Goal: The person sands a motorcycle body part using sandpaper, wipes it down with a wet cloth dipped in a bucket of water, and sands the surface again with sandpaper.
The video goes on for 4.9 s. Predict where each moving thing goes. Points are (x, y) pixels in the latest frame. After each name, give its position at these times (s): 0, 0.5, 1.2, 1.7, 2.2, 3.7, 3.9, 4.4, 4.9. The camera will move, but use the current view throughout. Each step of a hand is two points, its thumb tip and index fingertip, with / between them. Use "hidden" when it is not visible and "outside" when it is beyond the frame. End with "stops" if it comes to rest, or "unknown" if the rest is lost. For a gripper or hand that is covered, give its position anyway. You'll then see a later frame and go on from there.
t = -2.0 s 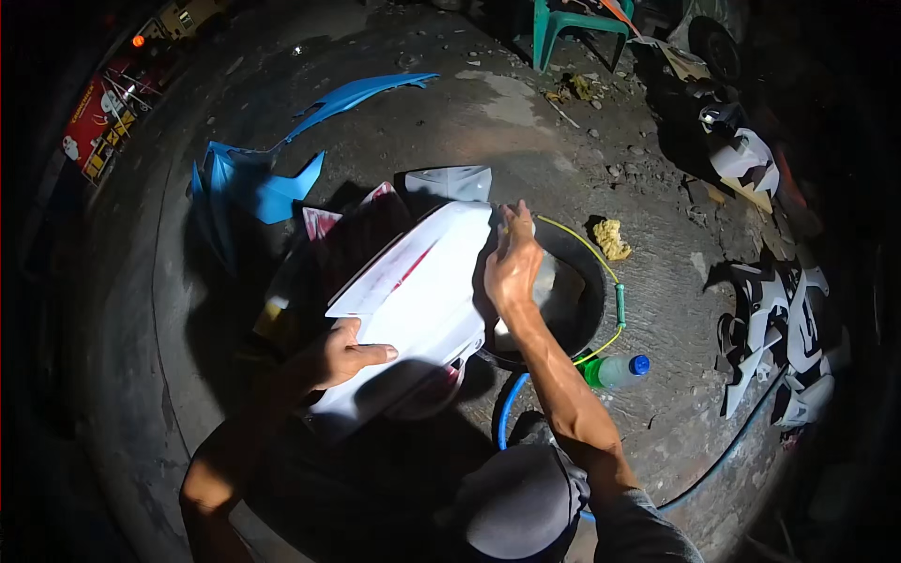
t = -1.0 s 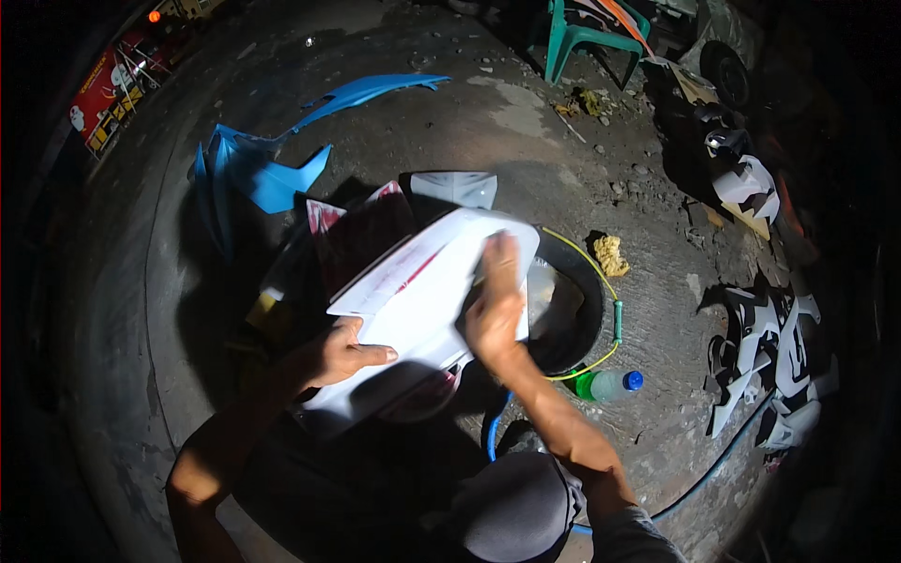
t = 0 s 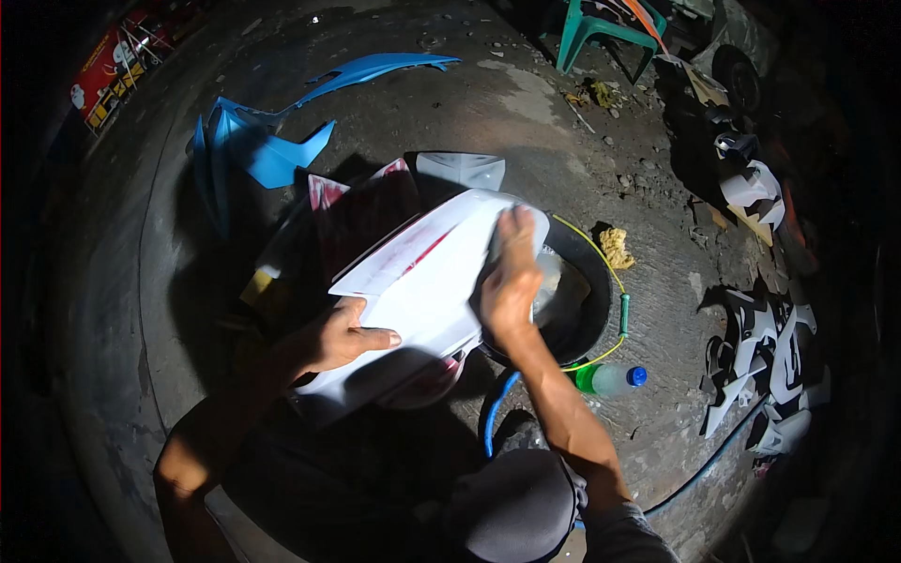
white motorcycle body panel: (420, 298) (431, 301) (422, 303) (490, 284) (413, 312) (413, 332) (427, 327) (425, 325) (435, 316)
folded gray sandpaper: (507, 221) (548, 222) (568, 258) (642, 261) (555, 257) (401, 299) (496, 257) (501, 267) (443, 293)
left hand: (390, 338)/(374, 326) (413, 338)/(390, 324) (387, 330)/(386, 301) (456, 301)/(452, 264) (400, 315)/(400, 296) (365, 287)/(410, 307) (386, 287)/(404, 296) (388, 292)/(409, 302) (381, 304)/(389, 308)
right hand: (513, 269)/(508, 216) (548, 245)/(555, 205) (567, 258)/(566, 241) (630, 284)/(628, 280) (554, 251)/(556, 237) (421, 345)/(396, 322) (477, 306)/(469, 270) (492, 307)/(496, 269) (451, 341)/(435, 305)

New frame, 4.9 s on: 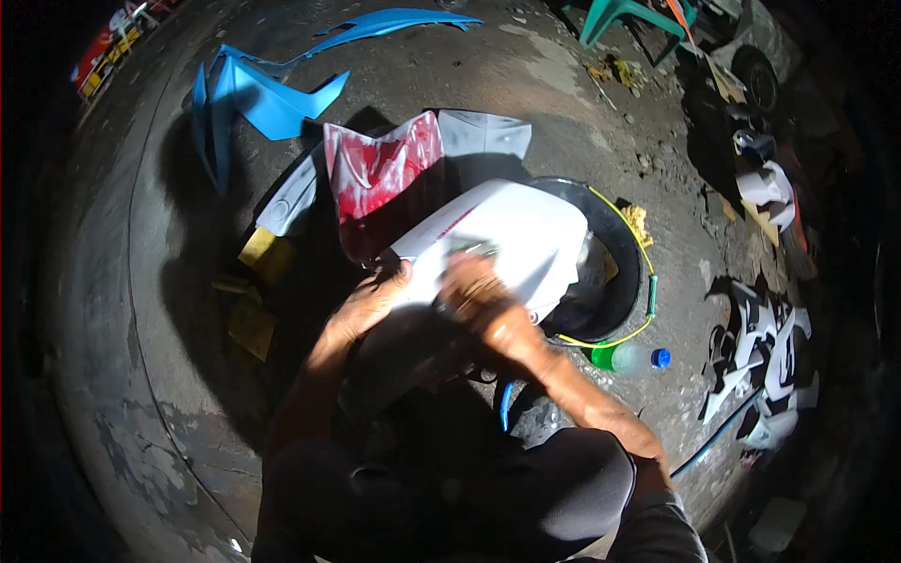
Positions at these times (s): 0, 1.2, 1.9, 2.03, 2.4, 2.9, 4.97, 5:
white motorcycle body panel: (458, 281) (446, 280) (454, 282) (455, 282) (454, 280) (456, 277) (439, 303) (441, 305)
folded gray sandpaper: (472, 256) (483, 243) (548, 215) (463, 256) (504, 238) (435, 269) (546, 210) (540, 219)
left hand: (401, 266)/(403, 270) (399, 269)/(394, 265) (404, 269)/(396, 265) (401, 269)/(399, 263) (415, 270)/(408, 268) (394, 269)/(386, 266) (419, 273)/(433, 270) (420, 277)/(431, 271)
right hand: (481, 311)/(462, 269) (491, 299)/(476, 271) (521, 257)/(523, 224) (469, 310)/(461, 279) (517, 290)/(495, 269) (461, 311)/(438, 291) (545, 235)/(540, 212) (536, 251)/(527, 223)

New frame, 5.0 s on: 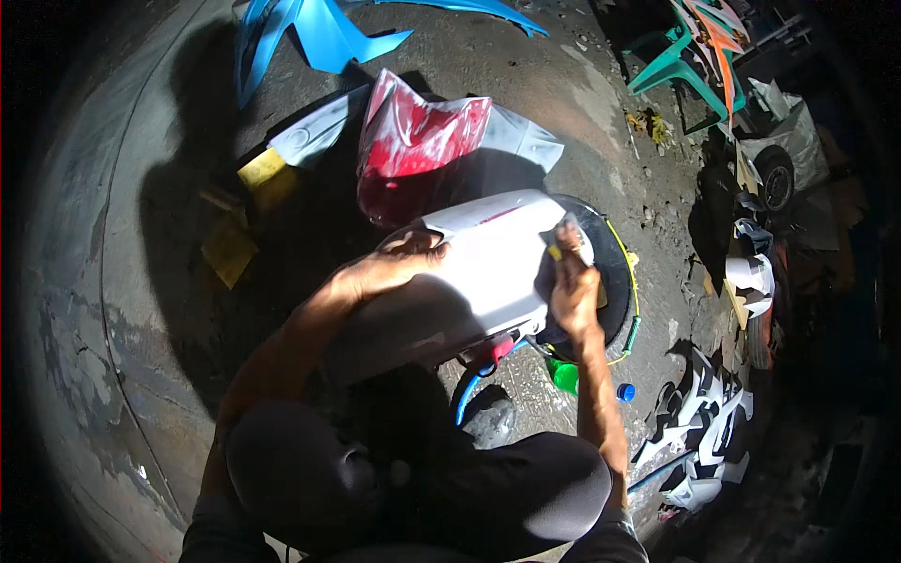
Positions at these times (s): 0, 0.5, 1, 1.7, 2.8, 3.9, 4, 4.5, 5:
white motorcycle body panel: (455, 283) (460, 271) (462, 269) (454, 276) (468, 277) (480, 254) (481, 255) (451, 241) (444, 255)
folded gray sandpaper: (567, 234) (545, 243) (516, 240) (540, 245) (605, 272) (603, 274) (603, 276) (588, 279) (572, 282)
left hand: (448, 249)/(451, 247) (438, 249)/(430, 244) (444, 257)/(434, 245) (453, 257)/(448, 242) (432, 275)/(431, 260) (406, 229)/(413, 233) (405, 228)/(417, 235) (363, 240)/(370, 217) (370, 247)/(371, 230)
right hand: (555, 261)/(554, 233) (531, 286)/(533, 246) (499, 286)/(501, 255) (540, 280)/(543, 247) (606, 273)/(612, 266) (599, 269)/(603, 274) (599, 269)/(603, 274) (559, 276)/(562, 273) (579, 287)/(575, 271)

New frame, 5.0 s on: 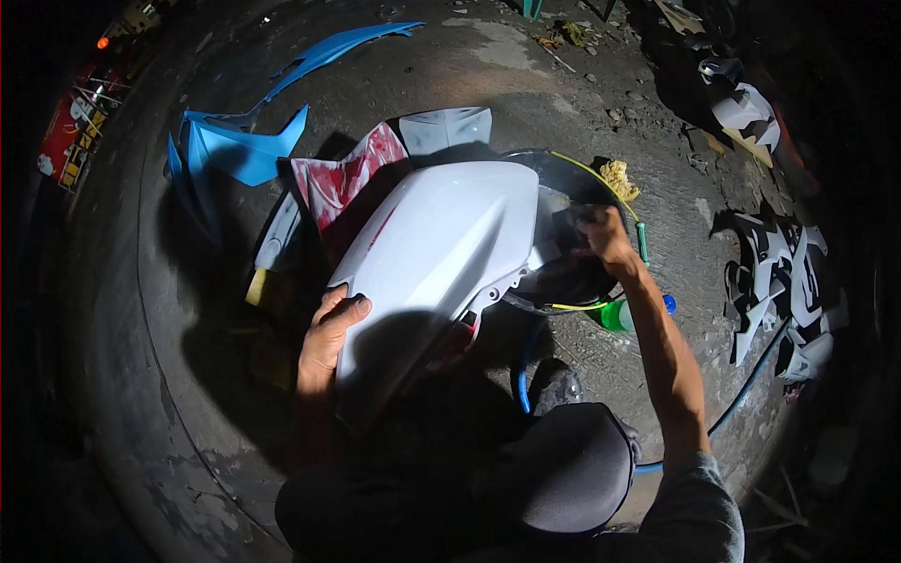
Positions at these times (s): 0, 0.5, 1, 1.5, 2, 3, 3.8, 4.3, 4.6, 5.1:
white motorcycle body panel: (429, 274) (445, 276) (448, 272) (443, 275) (443, 280) (445, 276) (453, 276) (449, 272) (453, 266) (445, 264)
folded gray sandpaper: (572, 228) (533, 234) (535, 255) (546, 216) (529, 227) (549, 207) (549, 203) (551, 203) (548, 260) (542, 245)
left hand: (360, 303)/(361, 288) (379, 304)/(382, 287) (388, 304)/(385, 286) (381, 303)/(381, 284) (386, 309)/(384, 289) (394, 307)/(395, 290) (401, 309)/(400, 291) (390, 309)/(391, 295) (388, 310)/(388, 294) (384, 312)/(381, 295)
right hand: (579, 229)/(569, 217) (552, 291)/(529, 249) (556, 316)/(533, 270) (549, 268)/(538, 220) (537, 283)/(525, 239) (559, 257)/(546, 211) (559, 256)/(547, 211) (547, 250)/(545, 206) (551, 322)/(544, 265) (543, 304)/(539, 250)

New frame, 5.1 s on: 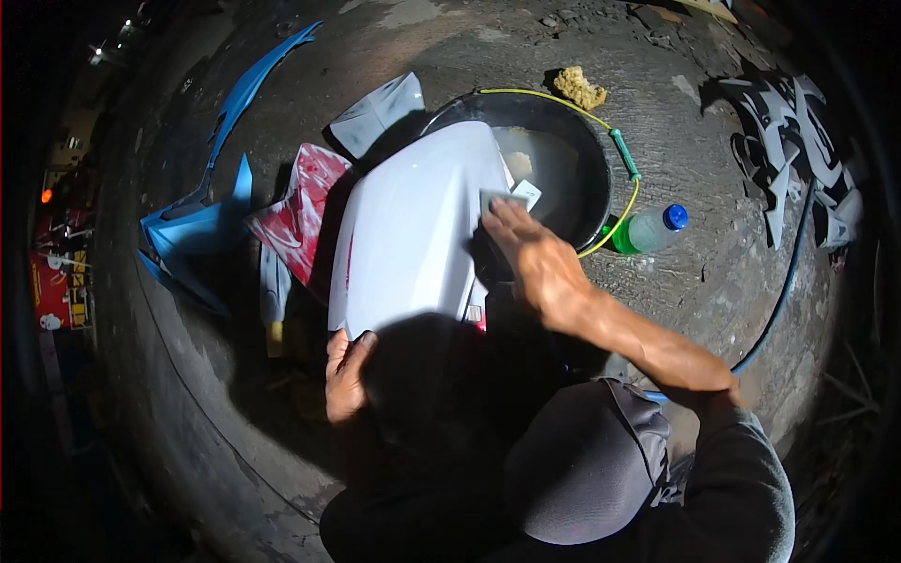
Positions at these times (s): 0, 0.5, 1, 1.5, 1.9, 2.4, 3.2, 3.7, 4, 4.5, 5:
white motorcycle body panel: (411, 265) (415, 267) (419, 268) (417, 272) (424, 268) (422, 268) (420, 267) (417, 270) (420, 280) (417, 312) (422, 309)
folded gray sandpaper: (500, 205) (494, 187) (499, 180) (540, 174) (537, 162) (497, 204) (412, 205) (398, 285) (404, 225) (384, 333) (401, 295)
left hand: (369, 339)/(362, 322) (372, 337)/(369, 321) (378, 338)/(376, 322) (375, 338)/(373, 323) (374, 335)/(372, 323) (381, 342)/(380, 323) (379, 337)/(375, 322) (364, 327)/(377, 322) (364, 318)/(379, 315) (326, 309)/(394, 308) (331, 310)/(400, 299)
right hand: (526, 268)/(497, 214) (519, 248)/(489, 191) (519, 237)/(494, 184) (562, 207)/(545, 179) (539, 178)/(542, 173) (524, 270)/(493, 218) (441, 271)/(407, 231) (432, 317)/(405, 307) (443, 271)/(404, 258) (435, 357)/(402, 359) (456, 331)/(413, 323)

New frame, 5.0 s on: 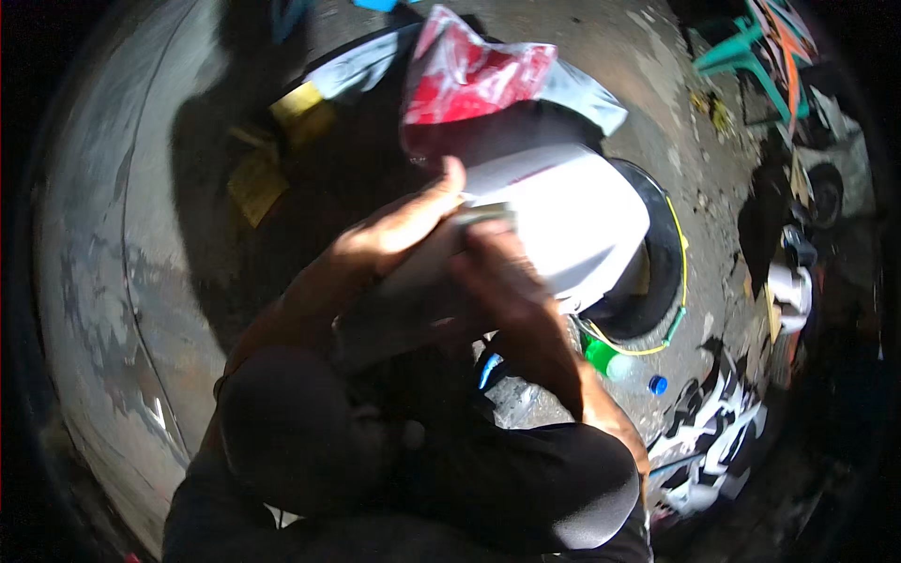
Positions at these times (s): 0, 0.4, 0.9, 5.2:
folded gray sandpaper: (487, 221) (622, 216) (589, 222) (645, 261)
left hand: (437, 160)/(481, 222) (449, 173)/(475, 213) (485, 193)/(469, 222) unknown
right hand: (486, 292)/(473, 251) (593, 251)/(596, 210) (576, 273)/(574, 230) (632, 265)/(656, 251)

